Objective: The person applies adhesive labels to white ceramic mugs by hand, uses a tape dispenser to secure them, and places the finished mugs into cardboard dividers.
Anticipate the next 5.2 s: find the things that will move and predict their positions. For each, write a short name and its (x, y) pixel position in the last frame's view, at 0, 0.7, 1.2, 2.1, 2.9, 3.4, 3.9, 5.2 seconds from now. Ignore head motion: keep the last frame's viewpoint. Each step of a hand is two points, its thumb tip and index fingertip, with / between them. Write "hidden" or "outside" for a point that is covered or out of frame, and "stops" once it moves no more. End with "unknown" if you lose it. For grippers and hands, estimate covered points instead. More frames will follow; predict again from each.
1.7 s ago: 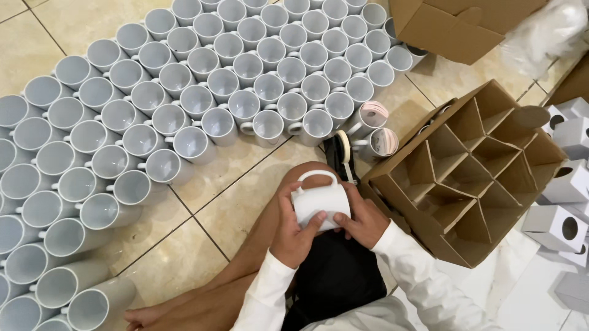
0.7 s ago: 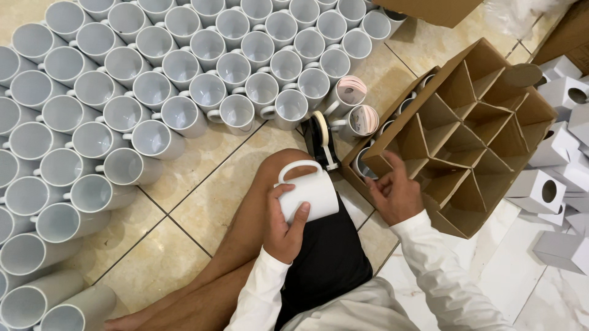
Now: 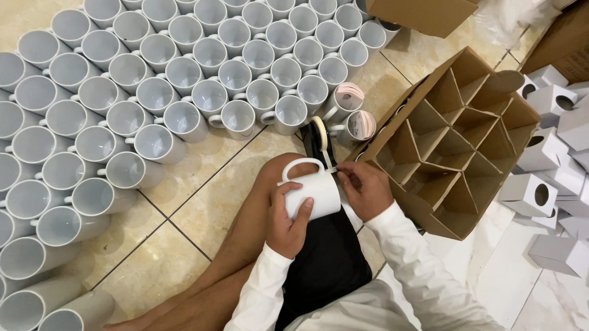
white ceramic mug: (310, 195) (303, 194) (319, 148) (278, 172) (204, 227) (204, 218) (306, 157) (225, 229)
white mug holding pink labels: (346, 100) (343, 95) (346, 95) (347, 74) (203, 159) stops
white mug holding pink labels: (358, 127) (358, 127) (358, 127) (358, 127) (358, 127) (358, 127) (354, 123) (231, 147)
left hand: (307, 200)/(298, 186) (304, 194)/(294, 187) (312, 144)/(307, 144) (269, 171)/(264, 171) (195, 224)/(191, 225) (192, 217)/(187, 218) (305, 155)/(291, 155) (224, 228)/(214, 230)
right hand: (338, 175)/(337, 166) (330, 105)/(346, 82) (334, 104)/(358, 85) (324, 84)/(369, 40) (205, 179)/(183, 134) (209, 160)/(199, 125) (347, 127)/(346, 102) (246, 153)/(219, 153)

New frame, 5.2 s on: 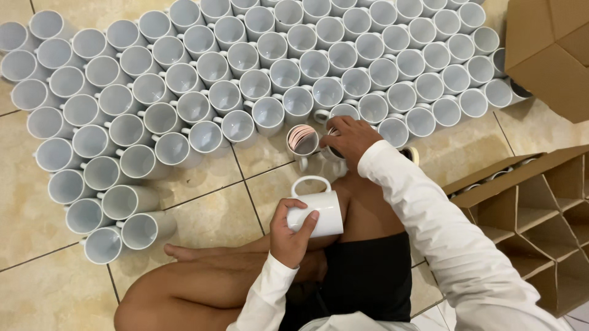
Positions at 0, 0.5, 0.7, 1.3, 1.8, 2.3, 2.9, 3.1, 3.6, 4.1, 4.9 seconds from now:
white ceramic mug: (315, 213) (322, 214) (332, 234) (331, 230) (331, 226) (317, 216) (312, 200) (279, 191) (287, 204) (328, 217) (327, 217)
white mug holding pink labels: (337, 145) (328, 154) (326, 158) (324, 158) (322, 157) (328, 158) stops
left hand: (316, 212)/(304, 209) (324, 212)/(312, 206) (339, 229)/(330, 217) (360, 224)/(360, 213) (340, 225)/(339, 212) (328, 200)/(322, 191) (318, 194)/(312, 184) (275, 189)/(268, 181) (284, 212)/(266, 185) (326, 222)/(314, 202) (327, 226)/(309, 202)
right hand: (347, 156)/(326, 146) (340, 168)/(324, 145) (334, 173)/(321, 146) (335, 157)/(325, 143) (320, 173)/(314, 138) (326, 192)/(313, 161) (341, 186)/(319, 146) (286, 217)/(279, 170) (298, 227)/(290, 184) (310, 151)/(306, 139) (298, 137)/(301, 136)

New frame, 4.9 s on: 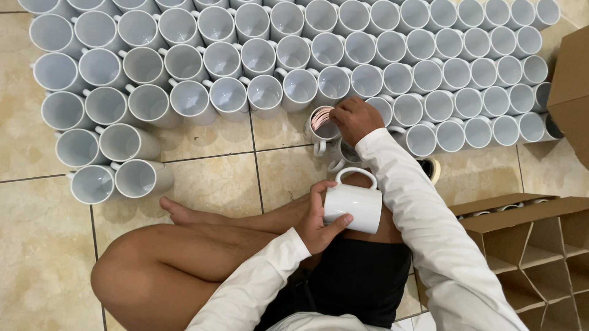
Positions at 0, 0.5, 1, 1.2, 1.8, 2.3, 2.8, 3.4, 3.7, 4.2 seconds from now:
white ceramic mug: (352, 208) (353, 209) (385, 206) (410, 216) (406, 231) (409, 233) (409, 234) (411, 245) (411, 248) (402, 226)
pink paper label: hidden hidden (403, 204) (408, 213) (405, 236) (409, 239) (408, 240) (409, 250) (410, 254) (401, 231)
left hand: (351, 217)/(335, 187) (349, 219)/(335, 188) (377, 224)/(367, 188) (390, 229)/(383, 197) (398, 246)/(391, 212) (407, 257)/(407, 216) (400, 257)/(405, 219) (405, 269)/(405, 228) (404, 272)/(404, 233) (393, 250)/(393, 208)
right hand: (330, 117)/(334, 116) (335, 114)/(337, 114) (410, 213)/(400, 208) (388, 244)/(397, 224) (404, 250)/(421, 230) (403, 256)/(429, 236) (405, 259)/(430, 235) (407, 269)/(430, 240) (407, 274)/(430, 245) (402, 257)/(423, 225)

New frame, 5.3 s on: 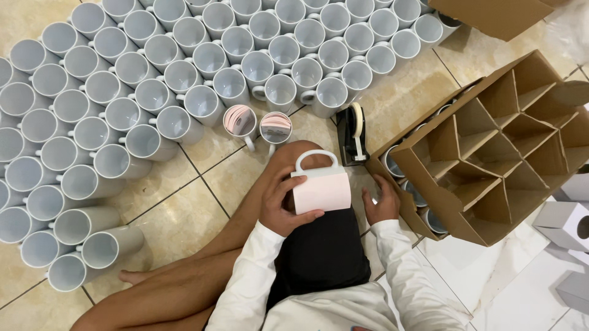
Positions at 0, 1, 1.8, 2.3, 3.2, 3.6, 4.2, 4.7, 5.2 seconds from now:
piece of yellowish tape: hidden hidden hidden (363, 168) (351, 171) (341, 173) (332, 173) (336, 167) (328, 174)
right hand: (365, 189)/(376, 176) (372, 192)/(379, 181) (364, 155)/(364, 155) (362, 164)/(377, 163) (363, 171)/(366, 162) (346, 173)/(348, 168) (331, 180)/(331, 175) (341, 179)/(342, 159) (325, 181)/(327, 175)

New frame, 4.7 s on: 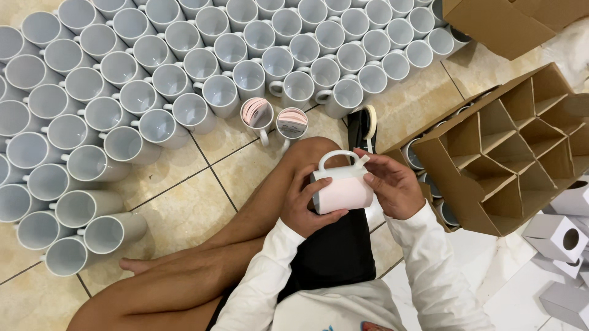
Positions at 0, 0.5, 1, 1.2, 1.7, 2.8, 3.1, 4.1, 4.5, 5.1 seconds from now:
piece of yellowish tape: (359, 165) (351, 171) (347, 172) (345, 173) (340, 175) (338, 174) (339, 172) (338, 171) (337, 169) (334, 168)
piece of yellowish tape: hidden hidden hidden hidden hidden hidden (375, 175) (366, 204) hidden hidden
left hand: (343, 210)/(329, 178) (345, 210)/(330, 179) (345, 210)/(333, 182) (346, 214)/(337, 188) (341, 208)/(325, 177) (339, 211)/(320, 177) (340, 208)/(319, 174) (343, 210)/(323, 173) (341, 205)/(321, 171) (338, 206)/(318, 168)
right hand: (364, 176)/(365, 158) (348, 178)/(350, 172) (341, 180)/(346, 168) (342, 177)/(363, 177) (362, 202)/(368, 151) (372, 170)/(388, 166) (376, 180)/(388, 176) (350, 202)/(379, 201) (349, 197)/(372, 177) (343, 200)/(349, 192)

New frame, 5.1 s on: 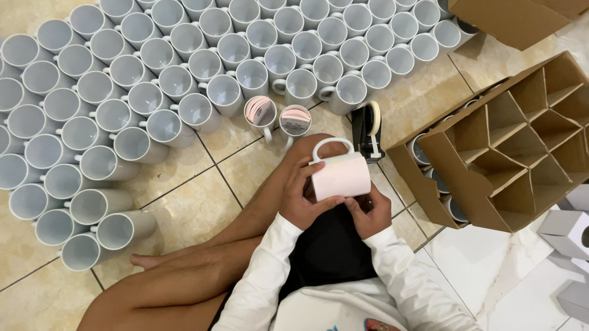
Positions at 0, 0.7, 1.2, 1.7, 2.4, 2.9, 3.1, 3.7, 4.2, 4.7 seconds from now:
white ceramic mug: (340, 177) (339, 176) (344, 173) (349, 185) (379, 241) (345, 232) (335, 223) (324, 202) (270, 174) (265, 182)
pink paper label: (341, 179) (340, 177) (347, 172) (352, 179) (373, 220) (339, 211) (329, 203) (315, 178) hidden hidden
piece of yellowish tape: hidden hidden hidden (356, 202) (388, 237) (352, 226) (342, 216) (323, 184) hidden hidden
left hand: (341, 200)/(320, 163) (342, 197)/(301, 162) (337, 197)/(336, 200) (343, 210)/(346, 213) (393, 297)/(379, 243) (353, 277)/(341, 230) (341, 265)/(330, 220) (333, 228)/(336, 224) (273, 175)/(269, 171) (265, 186)/(261, 176)
right hand: (347, 195)/(353, 187) (351, 196)/(352, 198) (352, 192)/(355, 193) (362, 203)/(365, 200) (403, 273)/(413, 249) (370, 262)/(384, 246) (359, 250)/(374, 237) (348, 215)/(359, 220) (297, 135)/(301, 130) (299, 118)/(300, 114)

